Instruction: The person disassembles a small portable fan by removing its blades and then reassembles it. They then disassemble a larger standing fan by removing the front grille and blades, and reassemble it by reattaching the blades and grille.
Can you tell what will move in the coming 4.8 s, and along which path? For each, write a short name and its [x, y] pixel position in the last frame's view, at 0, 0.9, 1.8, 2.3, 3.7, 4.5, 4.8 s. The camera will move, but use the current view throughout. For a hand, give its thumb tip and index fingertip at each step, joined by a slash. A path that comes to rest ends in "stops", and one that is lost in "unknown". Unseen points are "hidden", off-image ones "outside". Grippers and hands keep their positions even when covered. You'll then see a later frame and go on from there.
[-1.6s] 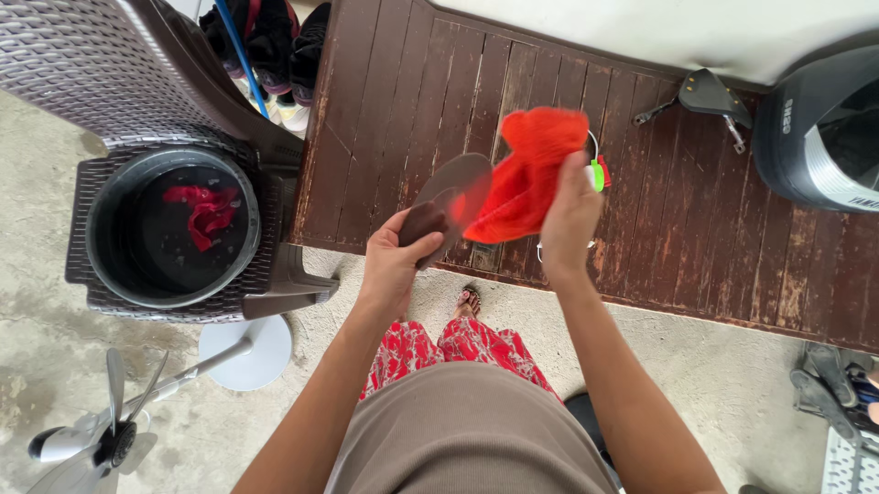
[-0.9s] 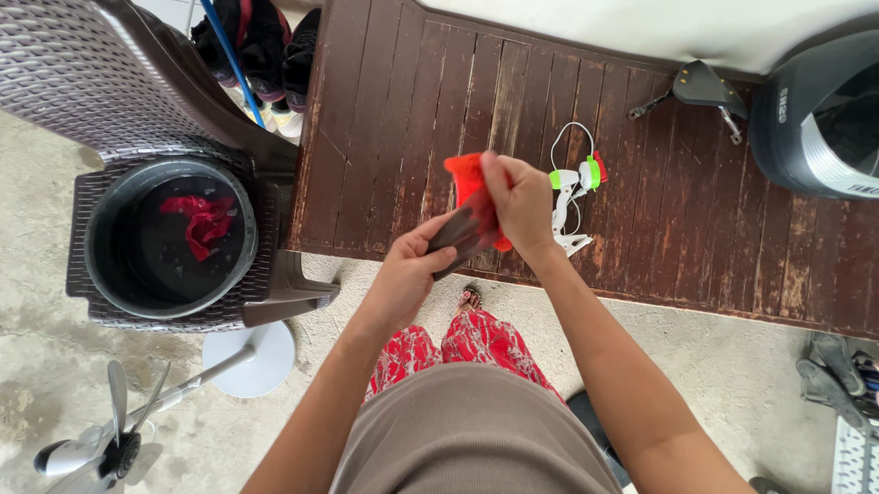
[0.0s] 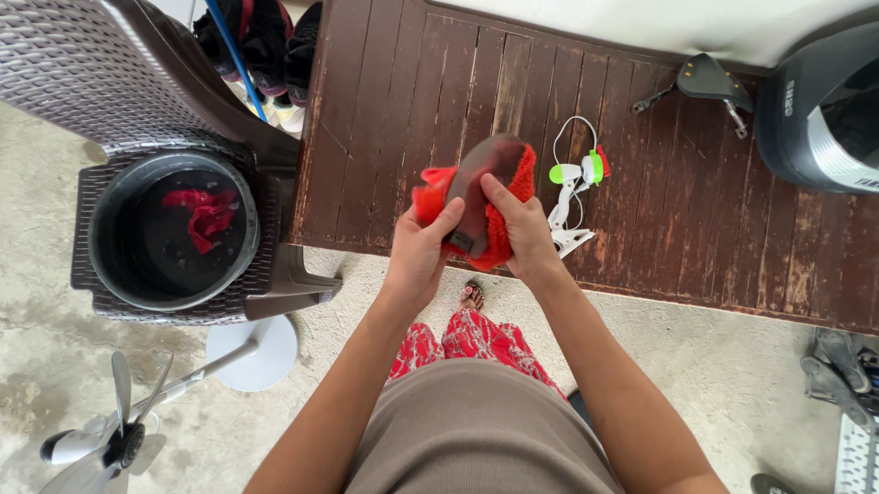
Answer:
orange cloth: [483, 206] [512, 148] [476, 183] [522, 187] [473, 218] [361, 151] [350, 159]
translucent gray fan blade: [481, 192] [450, 217] [462, 228] [479, 213] [425, 225] [330, 235] [333, 218]
left hand: [456, 201]/[463, 188] [417, 207]/[414, 203] [470, 231]/[475, 190] [427, 191]/[470, 196] [404, 212]/[417, 200] [316, 256]/[319, 227] [323, 233]/[324, 209]
right hand: [492, 182]/[479, 183] [502, 190]/[499, 185] [488, 170]/[488, 173] [557, 153]/[523, 157] [480, 192]/[469, 187] [352, 153]/[348, 138] [311, 176]/[310, 163]

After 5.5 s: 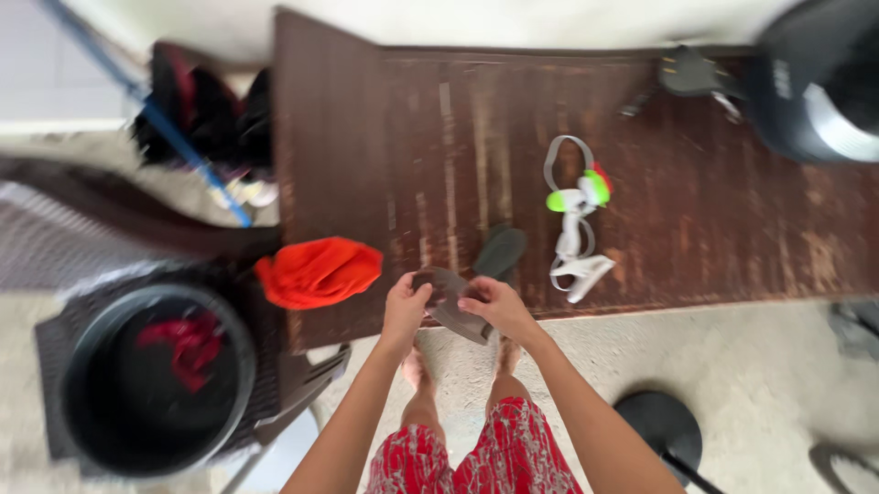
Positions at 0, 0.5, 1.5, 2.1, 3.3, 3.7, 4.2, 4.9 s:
green and white clip fan body: [577, 206] [577, 206] [584, 215] [776, 263] [767, 271] [795, 281] [815, 290] [754, 293]
translucent gray fan blade: [450, 302] [605, 279] [666, 246] [874, 227] outside outside outside outside
left hand: [430, 285]/[434, 275] [553, 243]/[553, 236] [584, 237]/[577, 224] [755, 286]/[739, 253] [818, 314]/[768, 255] [841, 334]/[805, 274] [860, 347]/[830, 287] [799, 307]/[745, 261]
right hand: [462, 301]/[461, 295] [612, 283]/[602, 281] [676, 248]/[662, 246] [868, 222]/[873, 229] outside outside outside/[870, 244] outside/[871, 286]

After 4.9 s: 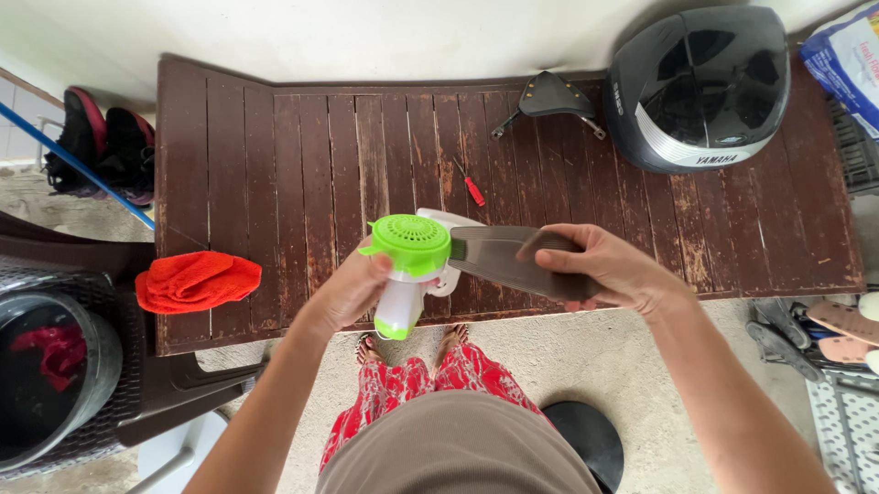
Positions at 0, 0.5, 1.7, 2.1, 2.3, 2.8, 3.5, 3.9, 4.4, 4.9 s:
green and white clip fan body: [408, 261] [400, 253] [272, 220] [279, 223] [289, 226] [283, 229] [268, 230] [280, 222] [357, 204] [379, 231]
translucent gray fan blade: [522, 261] [515, 273] [225, 126] [241, 152] [252, 167] [241, 169] [234, 164] [301, 144] [402, 151] [440, 174]
translucent gray fan blade: [375, 263] [375, 263] [375, 263] [375, 263] [375, 263] [375, 263] [375, 263] [412, 262] [447, 237] [441, 265]
left hand: [391, 261]/[428, 239] [393, 248]/[419, 235] [192, 224]/[259, 194] [223, 225]/[272, 199] [236, 229]/[280, 204] [230, 233]/[275, 206] [201, 233]/[255, 208] [229, 212]/[274, 199] [321, 189]/[353, 181] [364, 217]/[383, 210]
right hand: [541, 253]/[527, 255] [537, 267]/[525, 273] [422, 294]/[420, 302] [405, 293]/[431, 291] [400, 297]/[421, 290] [437, 284]/[441, 286] [400, 266]/[420, 258] [427, 276]/[430, 273] [480, 247]/[478, 244] [480, 264]/[481, 248]

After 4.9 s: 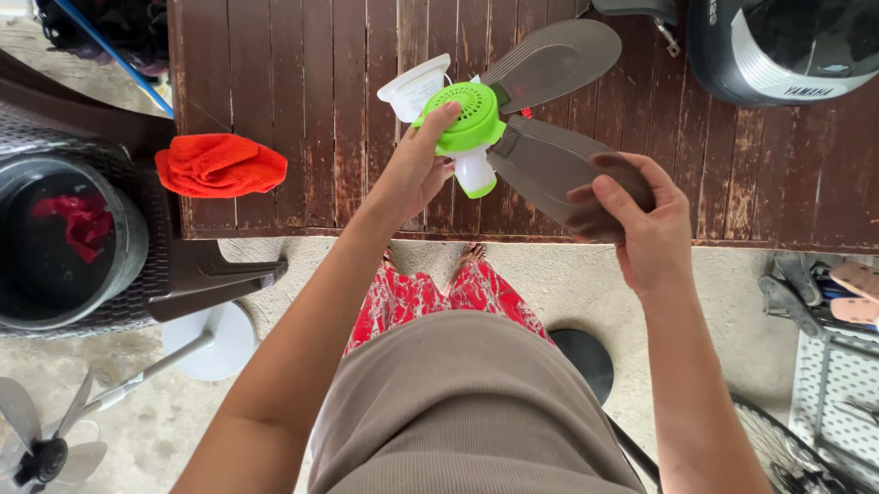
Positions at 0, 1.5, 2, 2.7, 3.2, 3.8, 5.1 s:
green and white clip fan body: [461, 129] [481, 109] [483, 110] [506, 159] [502, 175] [407, 115] [397, 104]
translucent gray fan blade: [554, 63] [586, 69] [586, 67] [592, 90] [521, 47] [322, 36] [312, 30]
translucent gray fan blade: [569, 176] [594, 185] [598, 184] [651, 202] [623, 130] [451, 14] outside
translucent gray fan blade: [414, 175] [414, 175] [414, 175] [414, 175] [414, 175] [414, 175] [519, 123]
left hand: [452, 109]/[465, 104] [490, 93]/[478, 68] [488, 97]/[483, 76] [477, 129]/[492, 140] [514, 150]/[521, 142] [406, 95]/[401, 87] [389, 76]/[397, 82]
right hand: [600, 181]/[599, 162] [624, 195]/[621, 174] [597, 179]/[581, 168] [586, 165]/[566, 164] [595, 64]/[582, 64] [474, 171]/[467, 178] [511, 152]/[513, 141]

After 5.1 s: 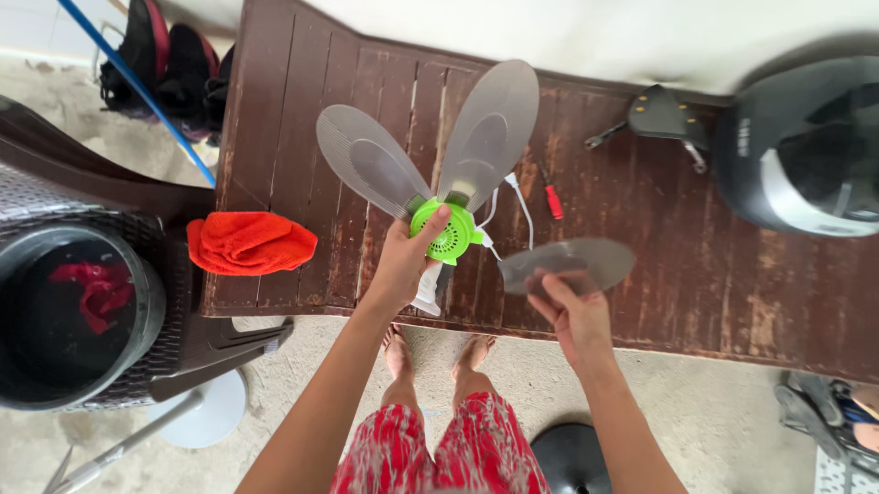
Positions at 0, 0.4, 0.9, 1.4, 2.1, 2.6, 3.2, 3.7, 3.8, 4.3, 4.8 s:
green and white clip fan body: [445, 233] [495, 250] [508, 265] [497, 279] [504, 299] [503, 299] [477, 247] [520, 258] [523, 269] [477, 222] [430, 208]
translucent gray fan blade: [371, 161] [416, 162] [429, 183] [431, 188] [469, 167] [472, 189] [411, 235] [444, 282] [451, 286] [436, 301] [398, 265]
translucent gray fan blade: [488, 133] [557, 119] [571, 131] [574, 148] [646, 210] [628, 207] [434, 127] [447, 171] [438, 191] [357, 193] [337, 191]
translucent gray fan blade: [567, 266] [670, 276] [678, 303] [676, 368] [601, 419] [605, 414] [560, 147] [597, 144] [584, 146] [456, 91] [434, 113]
left hand: [442, 212]/[445, 208] [492, 220]/[500, 226] [508, 235]/[517, 240] [505, 247]/[502, 254] [531, 249]/[505, 257] [524, 253]/[497, 279] [430, 224]/[482, 223] [491, 267]/[498, 291] [478, 284]/[459, 294] [474, 243]/[459, 202] [436, 225]/[416, 188]
right hand: [552, 283]/[554, 271] [620, 280]/[627, 275] [621, 298]/[628, 291] [675, 387]/[624, 330] [609, 413]/[590, 388] [614, 405]/[594, 376] [642, 320]/[593, 267] [518, 271]/[541, 245] [516, 276]/[534, 237] [500, 237]/[495, 193] [468, 266]/[467, 264]

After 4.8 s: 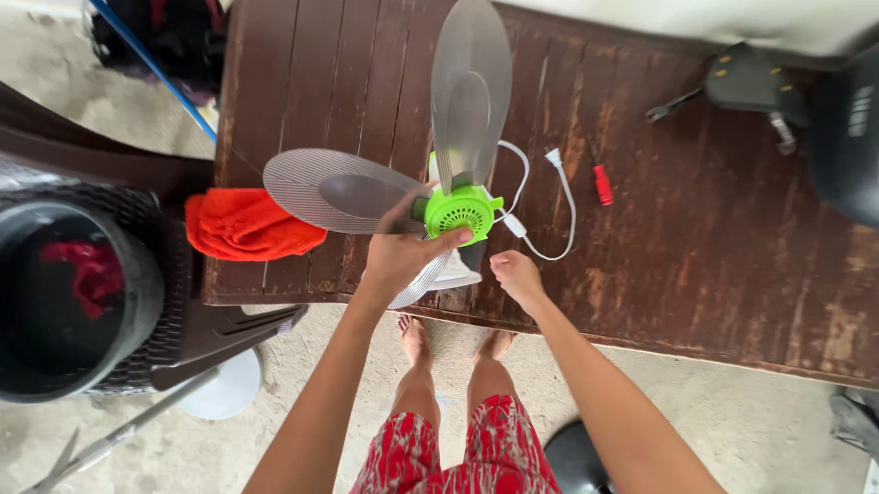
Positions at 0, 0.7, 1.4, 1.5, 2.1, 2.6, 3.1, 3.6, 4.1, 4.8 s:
green and white clip fan body: [459, 215] [449, 225] [495, 253] [512, 262] [539, 290] [529, 304] [530, 335] [541, 348] [531, 332] [572, 340]
translucent gray fan blade: [416, 284] [414, 300] [410, 321] [417, 328] [432, 357] [409, 366] [405, 392] [420, 416] [397, 395] [396, 287]
translucent gray fan blade: [343, 192] [351, 200] [358, 171] [367, 159] [380, 172] [378, 168] [391, 180] [405, 216] [419, 177] [552, 147]
translucent gray fan blade: [470, 93] [486, 133] [556, 82] [606, 73] [674, 79] [677, 103] [705, 139] [697, 148] [705, 164] [837, 334]
translucent gray fan blade: [474, 255] [490, 256] [676, 279] [721, 290] [790, 327] [760, 366] [738, 402] [762, 422] [710, 404] [682, 443]
left hand: [465, 238]/[441, 188] [456, 248]/[436, 201] [496, 280]/[486, 202] [510, 292]/[505, 208] [542, 326]/[541, 242] [528, 342]/[521, 262] [534, 376]/[523, 286] [544, 392]/[535, 302] [546, 378]/[536, 283] [559, 382]/[575, 265]
right hand: [493, 266]/[492, 263] [491, 256]/[502, 259] [689, 309]/[703, 290] [734, 319]/[747, 299] [814, 351]/[826, 329] [783, 411]/[786, 371] [787, 426]/[749, 382] [804, 432]/[769, 388] [769, 422]/[731, 377] outside

